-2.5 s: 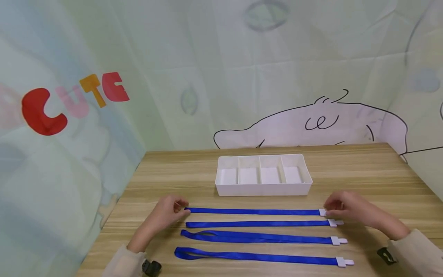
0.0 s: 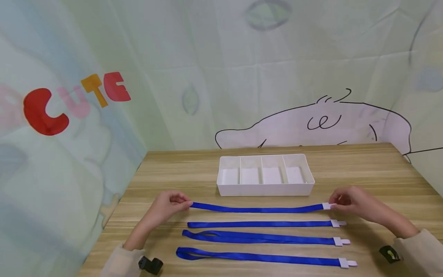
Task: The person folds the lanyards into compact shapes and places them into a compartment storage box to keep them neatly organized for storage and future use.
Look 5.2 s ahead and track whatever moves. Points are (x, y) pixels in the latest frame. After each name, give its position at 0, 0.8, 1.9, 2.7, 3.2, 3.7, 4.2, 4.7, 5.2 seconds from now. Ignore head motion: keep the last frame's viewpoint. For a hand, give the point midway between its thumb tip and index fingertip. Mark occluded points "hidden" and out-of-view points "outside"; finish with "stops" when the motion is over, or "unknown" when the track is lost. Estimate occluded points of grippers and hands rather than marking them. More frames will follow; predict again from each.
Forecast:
blue lanyard with white clip: (260, 210) (262, 210) (263, 215) (264, 219) (263, 219) (262, 219) (265, 205) (267, 198) (264, 195)
left hand: (184, 201) (187, 196) (201, 190) (221, 185) (238, 185) (248, 185) (256, 186) (257, 181) (257, 182)
right hand: (318, 205) (316, 201) (307, 199) (294, 196) (283, 194) (272, 193) (268, 187) (266, 182) (264, 184)

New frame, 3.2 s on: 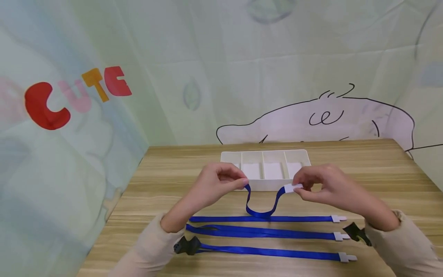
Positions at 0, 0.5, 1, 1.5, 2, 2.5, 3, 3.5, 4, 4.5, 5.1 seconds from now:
blue lanyard with white clip: (264, 215) (263, 214) (266, 200) (268, 193) (265, 191) (267, 192) (266, 194) (269, 195) (270, 187) (274, 185) (282, 181)
left hand: (239, 181) (249, 181) (257, 181) (258, 176) (259, 178) (258, 179) (263, 177) (263, 185) (260, 195) (250, 197) (241, 194)
right hand: (284, 190) (273, 189) (269, 183) (267, 178) (266, 179) (265, 181) (269, 178) (273, 176) (283, 171) (298, 170) (307, 170)

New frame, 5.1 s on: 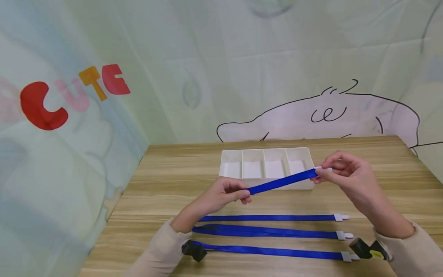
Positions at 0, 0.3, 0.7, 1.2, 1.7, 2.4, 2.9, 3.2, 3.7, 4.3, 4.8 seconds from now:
blue lanyard with white clip: (284, 181) (284, 181) (284, 180) (282, 178) (279, 177) (276, 175) (275, 173) (276, 171) (276, 170) (274, 169) (272, 166)
left hand: (242, 194) (237, 192) (233, 189) (230, 184) (228, 180) (232, 174) (238, 173) (245, 172) (255, 171) (264, 171) (264, 170)
right hand: (310, 169) (313, 170) (312, 169) (308, 169) (305, 170) (301, 168) (292, 167) (287, 166) (279, 166) (271, 168) (269, 167)

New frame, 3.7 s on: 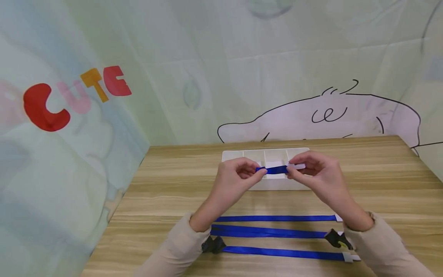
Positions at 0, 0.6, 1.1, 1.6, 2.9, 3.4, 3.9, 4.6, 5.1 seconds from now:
blue lanyard with white clip: (277, 170) (275, 169) (273, 166) (273, 161) (270, 164) (276, 169) (275, 171) (276, 171) (278, 173)
left hand: (256, 171) (264, 171) (265, 170) (265, 167) (263, 170) (263, 173) (256, 171) (251, 175) (252, 180)
right hand: (279, 166) (272, 168) (270, 167) (270, 165) (268, 170) (271, 168) (276, 169) (283, 167) (286, 167)

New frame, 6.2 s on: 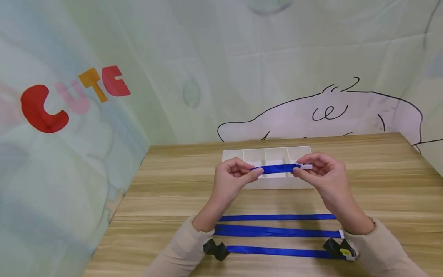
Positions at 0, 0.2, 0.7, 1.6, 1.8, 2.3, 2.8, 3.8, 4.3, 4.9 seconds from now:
left hand: (249, 169) (250, 168) (252, 167) (258, 168) (254, 168) (259, 170) (260, 169) (266, 168) stops
right hand: (286, 166) (286, 165) (284, 163) (280, 168) (283, 167) (284, 166) (278, 169) (273, 169) stops

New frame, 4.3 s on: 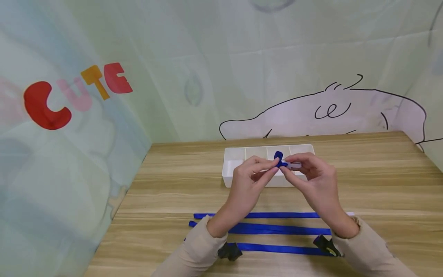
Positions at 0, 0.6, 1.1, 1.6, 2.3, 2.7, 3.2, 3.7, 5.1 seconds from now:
blue lanyard with white clip: (281, 161) (281, 163) (283, 164) (284, 166) (287, 169) (288, 169) (289, 170) (294, 166) (305, 158)
left hand: (270, 166) (269, 167) (270, 167) (270, 168) (271, 171) (271, 171) (273, 171) (266, 168) (215, 154)
right hand: (274, 165) (277, 166) (279, 167) (279, 168) (285, 170) (280, 171) (280, 170) (288, 166) (298, 156)

